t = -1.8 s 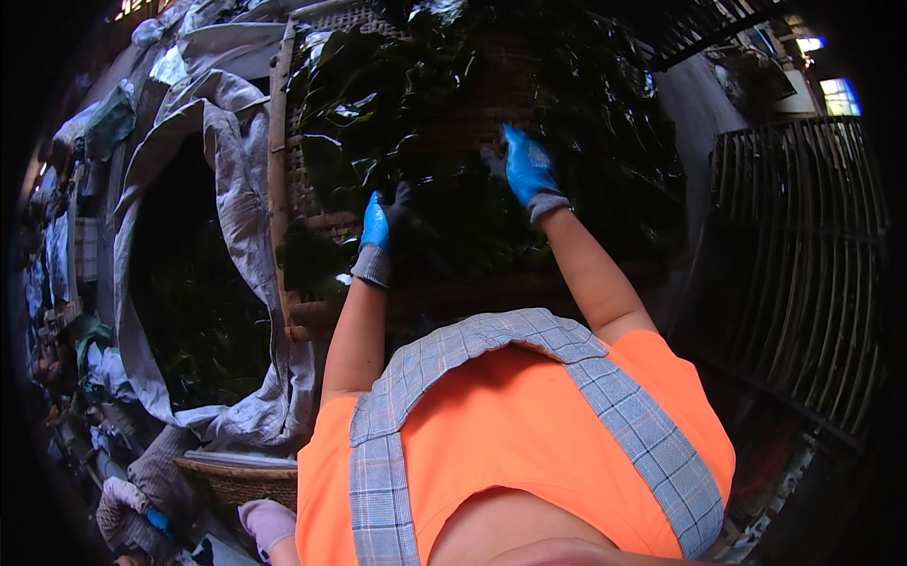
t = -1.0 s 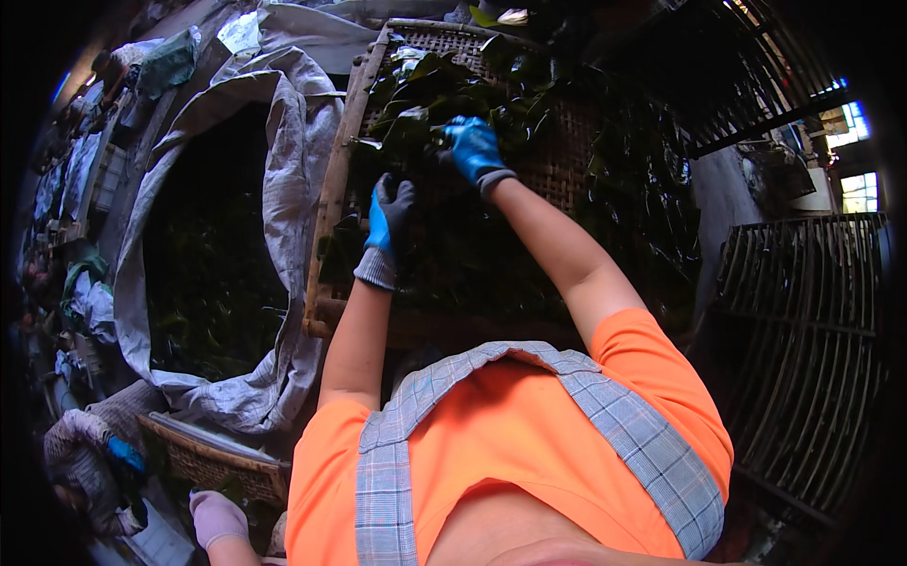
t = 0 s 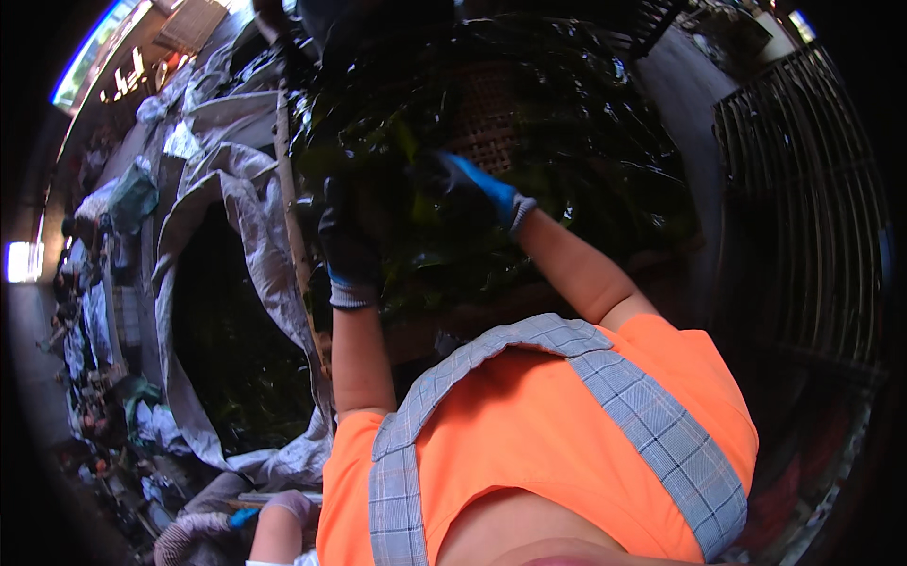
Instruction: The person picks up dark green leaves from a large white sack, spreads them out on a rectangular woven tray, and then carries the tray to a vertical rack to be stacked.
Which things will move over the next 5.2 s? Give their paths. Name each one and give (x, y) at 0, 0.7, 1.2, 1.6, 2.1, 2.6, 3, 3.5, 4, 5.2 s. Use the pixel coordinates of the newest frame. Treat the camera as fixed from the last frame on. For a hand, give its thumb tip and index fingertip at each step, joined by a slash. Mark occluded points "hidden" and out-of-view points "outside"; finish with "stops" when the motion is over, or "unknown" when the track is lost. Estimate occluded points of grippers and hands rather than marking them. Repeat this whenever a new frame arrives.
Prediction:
broad dark green leaf: (385, 184) (500, 171) (514, 156) (468, 144) hidden hidden hidden hidden hidden hidden
dark green leaf: hidden hidden hidden hidden (368, 210) (347, 192) (376, 249) hidden hidden hidden
small dark green leaf: hidden hidden hidden hidden hidden hidden hidden (320, 279) (288, 292) hidden
left hand: (341, 201)/(359, 175) (417, 208)/(416, 205) (505, 194)/(513, 175) (431, 155)/(435, 162) (375, 238)/(361, 234) (321, 255)/(322, 221) (331, 252)/(334, 234) (331, 302)/(324, 281) (294, 305)/(294, 291) (381, 217)/(399, 202)
right hand: (426, 161)/(404, 150) (537, 139)/(530, 134) (540, 110)/(513, 111) (497, 128)/(507, 127) (397, 202)/(366, 193) (350, 182)/(344, 183) (376, 215)/(365, 217) (323, 264)/(322, 262) (334, 214)/(336, 190) (414, 201)/(409, 195)

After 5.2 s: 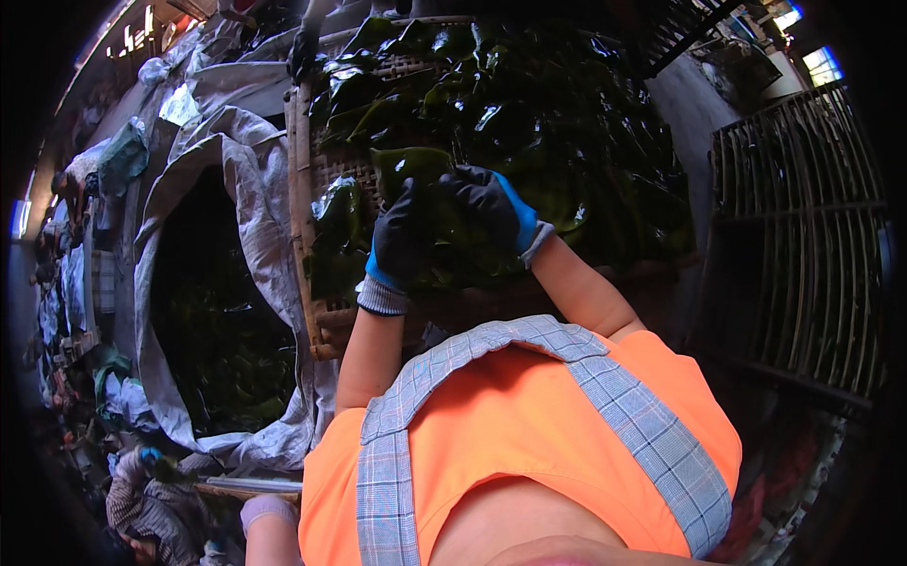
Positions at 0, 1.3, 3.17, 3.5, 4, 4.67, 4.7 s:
glossy green leaf: (422, 187) (472, 199) hidden hidden hidden hidden hidden
dark green leaf: hidden hidden (460, 136) (492, 158) (555, 141) (498, 132) (492, 129)
left hand: (410, 193)/(430, 180) (470, 224)/(469, 195) (478, 175)/(476, 154) (454, 169)/(467, 151) (556, 149)/(545, 130) (466, 139)/(470, 135) (463, 137)/(466, 131)
right hand: (448, 181)/(440, 175) (528, 213)/(515, 200) (500, 131)/(488, 110) (533, 149)/(509, 125) (549, 139)/(538, 128) (547, 102)/(529, 97) (544, 96)/(524, 91)

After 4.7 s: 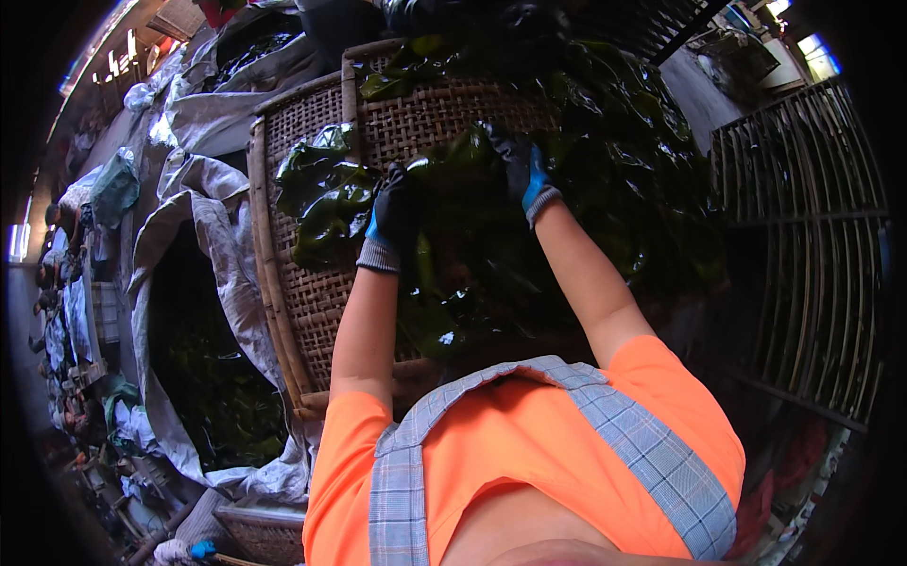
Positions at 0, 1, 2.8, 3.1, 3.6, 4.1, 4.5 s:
dark green leaf: hidden hidden (433, 187) (459, 217) (492, 227) (507, 186) (458, 164)
left hand: (420, 193)/(424, 185) (388, 167)/(397, 157) (442, 191)/(455, 171) (433, 207)/(446, 187) (469, 255)/(479, 241) (484, 196)/(497, 185) (444, 160)/(448, 156)
right hand: (512, 130)/(490, 126) (423, 121)/(410, 129) (451, 170)/(437, 155) (485, 153)/(474, 133) (527, 219)/(512, 198) (533, 162)/(510, 149) (495, 122)/(495, 121)

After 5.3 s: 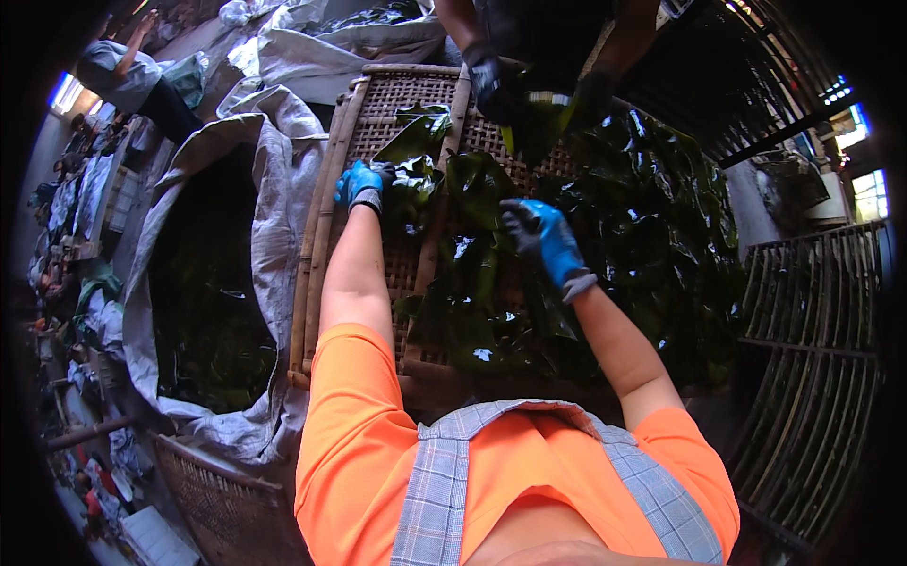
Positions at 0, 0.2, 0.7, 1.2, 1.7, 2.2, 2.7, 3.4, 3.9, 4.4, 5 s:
wide olive-green leaf: (405, 191) (401, 184) (480, 229) (559, 262) (558, 265) (529, 294) (502, 298) (508, 274) (542, 283) (565, 299) (607, 275)
left hand: (391, 167)/(360, 162) (368, 163)/(371, 156) (467, 271)/(471, 260) (540, 277)/(522, 220) (506, 242)/(502, 218) (526, 310)/(501, 261) (492, 296)/(507, 296) (469, 295)/(475, 269) (493, 287)/(508, 271) (516, 301)/(524, 279) (476, 273)/(481, 263)
right hand: (513, 218)/(509, 203) (490, 220)/(486, 209) (473, 233)/(476, 249) (603, 268)/(586, 242) (601, 268)/(591, 243) (558, 279)/(543, 254) (511, 272)/(503, 256) (518, 303)/(517, 275) (566, 327)/(554, 304) (614, 309)/(605, 314) (631, 303)/(624, 283)

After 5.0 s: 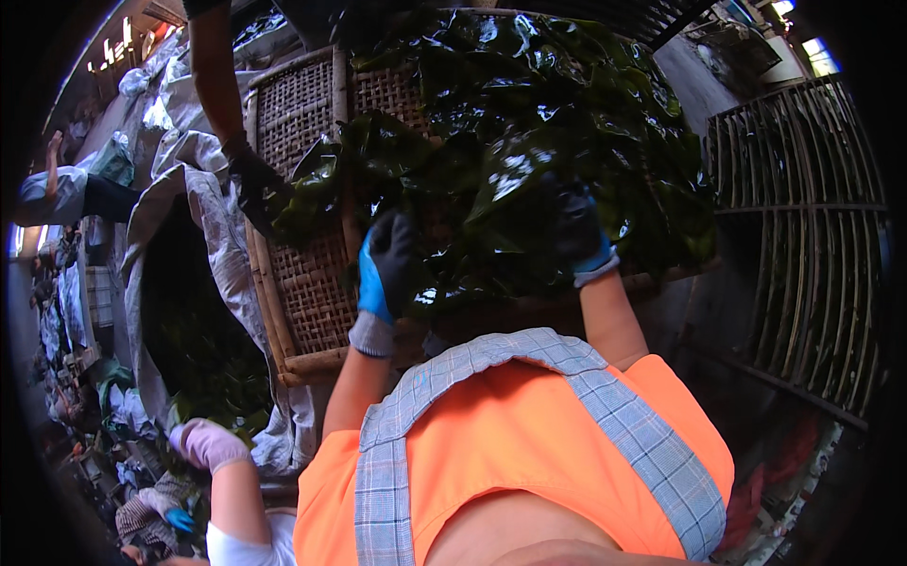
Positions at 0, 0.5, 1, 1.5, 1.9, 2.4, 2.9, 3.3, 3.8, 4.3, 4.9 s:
wide olive-green leaf: (522, 177) (541, 131) (526, 132) (490, 125) (451, 103) (419, 118) (412, 119) hidden hidden hidden hidden
left hand: (391, 223)/(395, 212) (413, 180)/(407, 161) (436, 217)/(435, 214) (371, 164)/(339, 155) (366, 175)/(346, 162) (374, 173)/(356, 165) (370, 185)/(354, 177) (383, 146)/(375, 136) (327, 133)/(333, 133) (292, 220)/(286, 217) (327, 189)/(325, 179)
right hand: (558, 197)/(544, 179) (577, 157)/(569, 131) (561, 152)/(549, 130) (525, 144)/(513, 123) (467, 103)/(451, 88) (416, 104)/(418, 103) (413, 107)/(416, 101) (419, 80)/(408, 80) (395, 114)/(396, 109) (381, 120)/(370, 117) (456, 158)/(445, 155)

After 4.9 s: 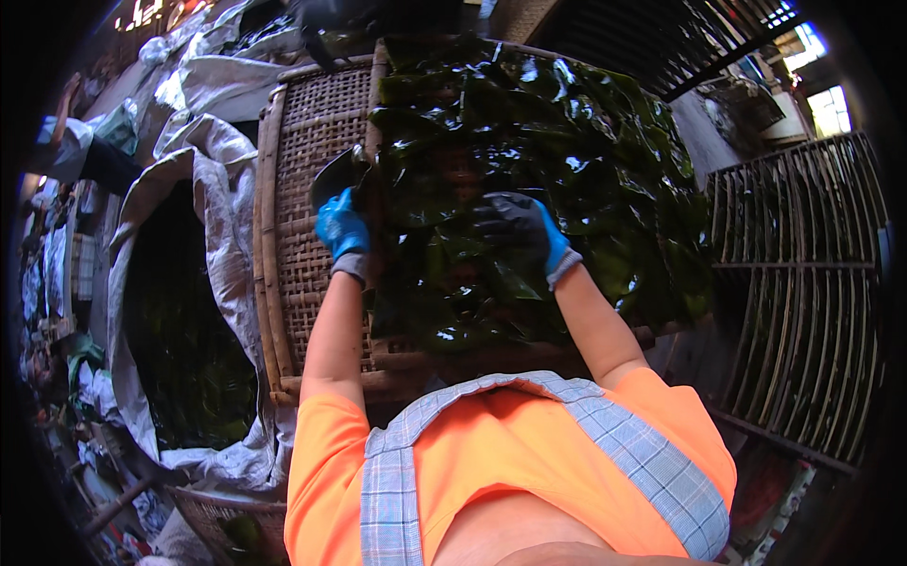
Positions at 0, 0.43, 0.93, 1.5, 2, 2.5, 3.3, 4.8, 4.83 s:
rectangular woven bamboo tray: (533, 187) (533, 187) (533, 187) (533, 187) (533, 187) (526, 216) (523, 187) (547, 204) (548, 204)
left hand: (350, 203)/(349, 193) (321, 262)/(301, 235) (375, 289)/(375, 283) (378, 309)/(368, 290) (375, 307)/(368, 289) (373, 311)/(367, 294) (308, 300)/(320, 295) (382, 202)/(377, 203) (388, 199)/(383, 200)
right hand: (496, 198)/(483, 192) (484, 187)/(476, 175) (491, 200)/(487, 186) (465, 179)/(457, 169) (491, 187)/(488, 167) (614, 285)/(623, 273) (681, 312)/(669, 296) (650, 367)/(629, 353) (650, 369)/(629, 356)

